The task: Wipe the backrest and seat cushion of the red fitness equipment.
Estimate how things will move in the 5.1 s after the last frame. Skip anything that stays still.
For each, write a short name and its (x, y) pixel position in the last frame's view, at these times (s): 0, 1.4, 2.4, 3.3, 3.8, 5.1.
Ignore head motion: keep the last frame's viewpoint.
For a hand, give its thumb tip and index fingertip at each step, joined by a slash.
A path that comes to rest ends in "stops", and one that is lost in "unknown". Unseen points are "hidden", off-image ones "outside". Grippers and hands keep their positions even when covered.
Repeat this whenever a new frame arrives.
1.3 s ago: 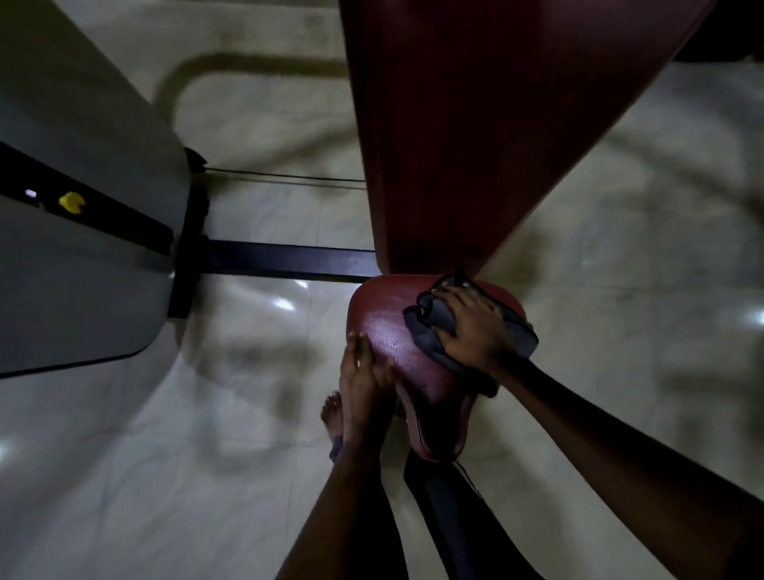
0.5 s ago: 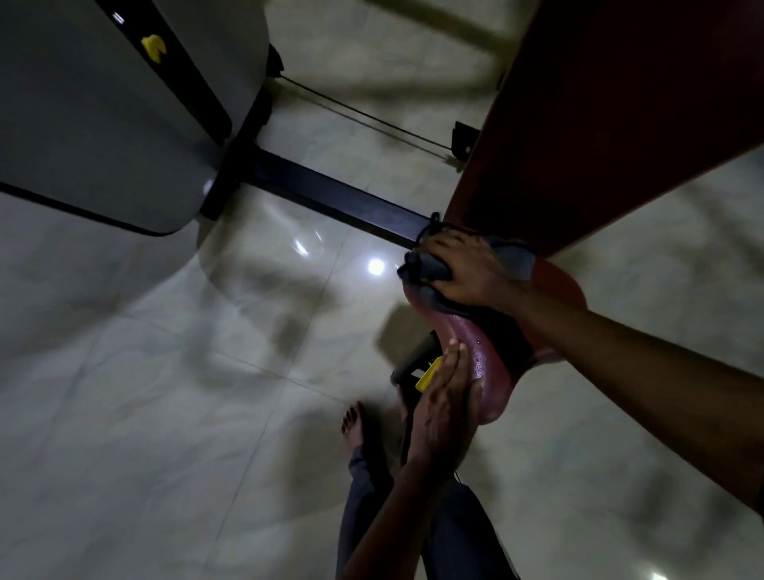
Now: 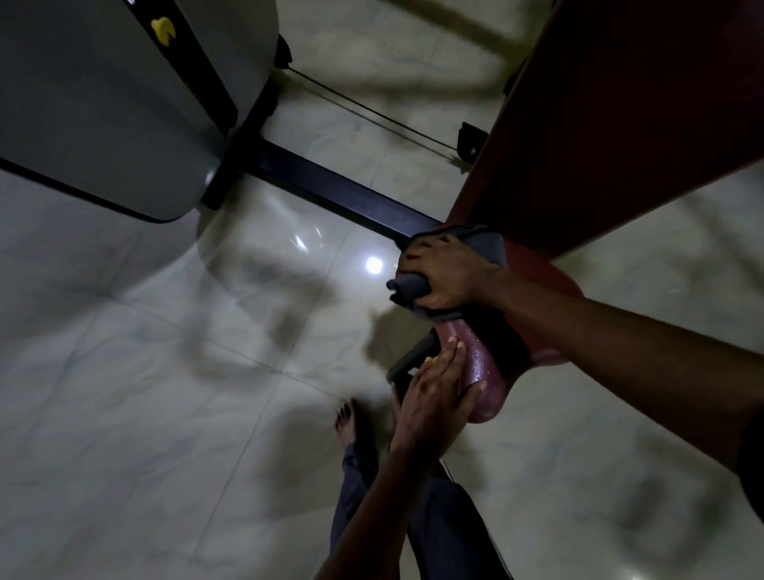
dark grey cleaning cloth: (451, 275) (551, 303) (564, 338) (516, 379) (490, 400) (471, 361)
left hand: (479, 383)/(460, 342) (474, 311)/(449, 267) (469, 313)/(454, 265) (451, 289)/(453, 265) (448, 287)/(453, 263) (417, 266)/(444, 257)
right hand: (413, 298)/(412, 280) (525, 271)/(535, 257) (579, 308)/(587, 321) (536, 351)/(558, 363) (508, 366)/(527, 375) (416, 350)/(422, 327)

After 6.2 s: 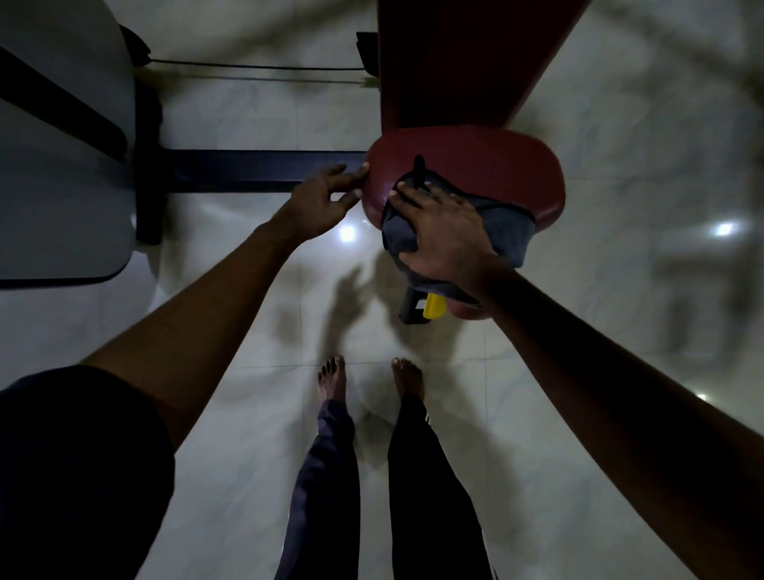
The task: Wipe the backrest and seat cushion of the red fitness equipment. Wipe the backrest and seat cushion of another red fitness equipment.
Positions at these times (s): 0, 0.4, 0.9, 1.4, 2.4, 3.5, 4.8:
dark grey cleaning cloth: (460, 237) (483, 260) (490, 292) (537, 270) outside hidden hidden
left hand: (358, 194)/(364, 168) (375, 191)/(363, 163) (403, 219)/(381, 178) (439, 255)/(418, 204) (496, 56)/outside unknown
right hand: (402, 247)/(396, 194) (438, 258)/(436, 214) (506, 264)/(521, 255) unknown

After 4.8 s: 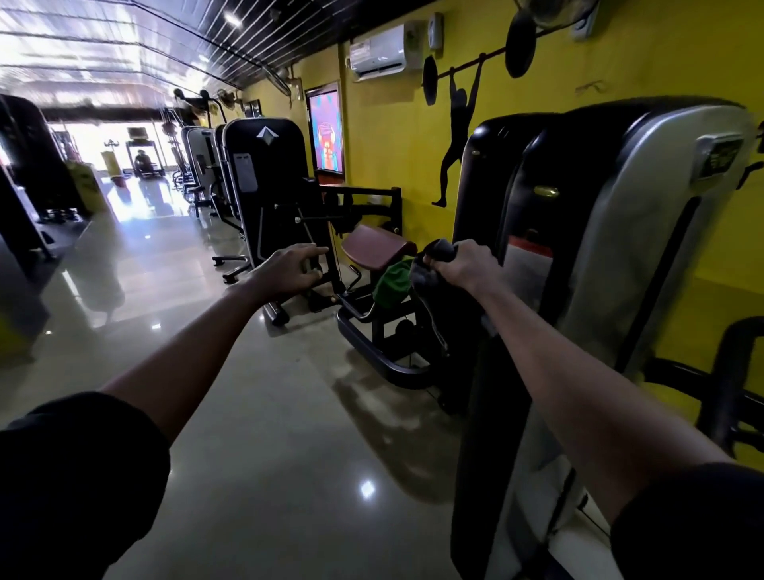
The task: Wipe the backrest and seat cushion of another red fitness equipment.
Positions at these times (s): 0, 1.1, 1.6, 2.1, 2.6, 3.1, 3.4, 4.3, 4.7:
dark grey cleaning cloth: (442, 285) (376, 203) (381, 192) (390, 210) (400, 242) (390, 241) (389, 240) (400, 245) (399, 243)
left hand: (317, 277)/(325, 250) (313, 200)/(318, 188) (323, 188)/(327, 180) (340, 199)/(344, 194) (354, 223)/(358, 221) (358, 232)/(362, 228) (361, 229)/(364, 227) (374, 235)/(379, 229) (376, 236)/(380, 230)
right hand: (419, 258)/(443, 268) (362, 185)/(378, 190) (371, 178)/(384, 181) (384, 199)/(392, 202) (392, 232)/(402, 238) (388, 235)/(396, 234) (385, 235)/(395, 234) (396, 240)/(405, 238) (395, 238)/(404, 237)

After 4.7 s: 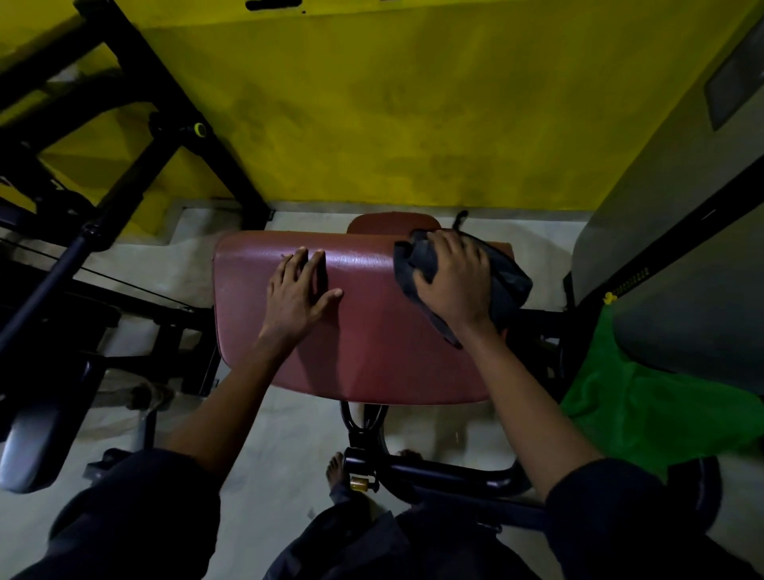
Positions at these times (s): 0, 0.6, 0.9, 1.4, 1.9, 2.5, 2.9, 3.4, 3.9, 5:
dark grey cleaning cloth: (461, 281) (470, 323) (440, 326) (443, 377) (436, 304) (395, 283) (407, 322) (394, 357) (356, 374) (253, 328)
left hand: (337, 291)/(318, 254) (326, 295)/(313, 255) (332, 304)/(316, 261) (322, 309)/(313, 262) (293, 314)/(272, 270) (259, 348)/(225, 318) (247, 363)/(220, 326) (221, 378)/(216, 344) (200, 348)/(214, 344) (130, 375)/(185, 359)
right hand: (426, 271)/(444, 244) (434, 326)/(457, 285) (396, 323)/(420, 283) (405, 377)/(432, 340) (399, 307)/(414, 264) (365, 308)/(355, 267) (377, 351)/(360, 306) (388, 404)/(349, 370) (364, 424)/(324, 396) (243, 365)/(223, 337)

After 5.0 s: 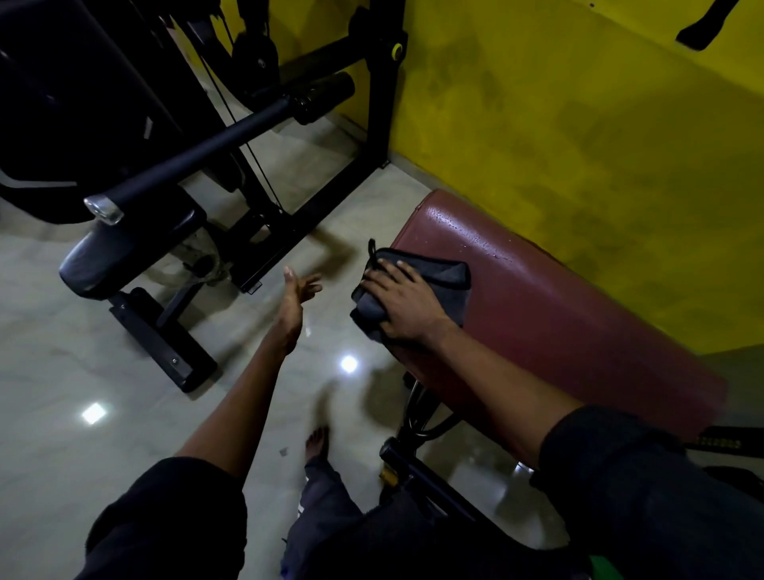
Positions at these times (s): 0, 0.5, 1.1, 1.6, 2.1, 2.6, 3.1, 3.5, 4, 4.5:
dark grey cleaning cloth: (411, 293) (463, 263) (507, 265) (482, 256) (567, 323) (651, 367) (682, 375) (654, 366) (562, 292) (511, 245)
left hand: (284, 270)/(325, 279) (333, 253)/(363, 269) (396, 260)/(390, 252) (420, 260)/(400, 238) (467, 242)/(465, 214) (487, 233)/(481, 215) (481, 227)/(476, 210) (463, 216)/(462, 197) (446, 194)/(442, 191) (442, 195)/(440, 190)
right hand: (385, 322)/(374, 282) (428, 276)/(433, 228) (476, 237)/(497, 225) (449, 242)/(469, 218) (545, 284)/(568, 286) (642, 326)/(656, 341) (689, 328)/(691, 352) (656, 318)/(666, 344) (549, 236)/(557, 256) (492, 204)/(498, 225)

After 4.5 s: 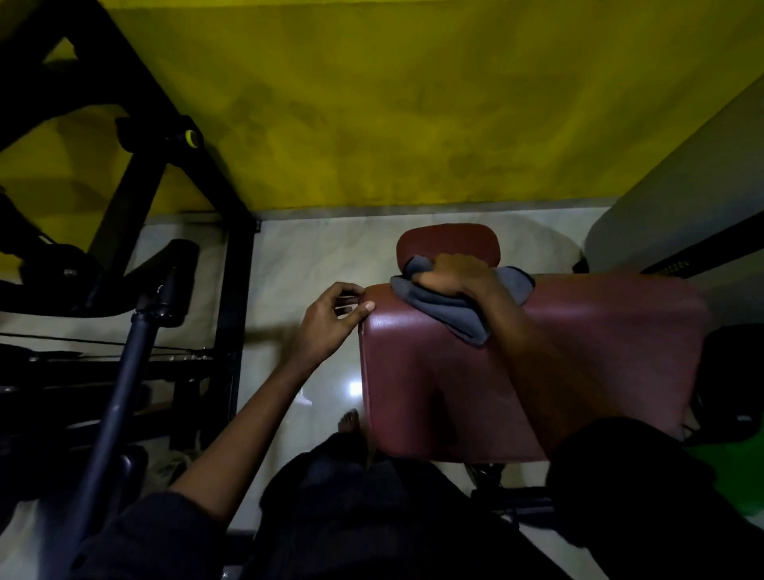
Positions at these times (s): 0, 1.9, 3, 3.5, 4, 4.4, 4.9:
dark grey cleaning cloth: (460, 297) hidden hidden hidden (553, 275) (502, 265) (471, 263)
left hand: (372, 305)/(364, 297) (454, 279)/(448, 283) (533, 271)/(508, 284) (524, 271)/(507, 280) (433, 236)/(432, 249) (408, 244)/(401, 236) (394, 244)/(401, 234)

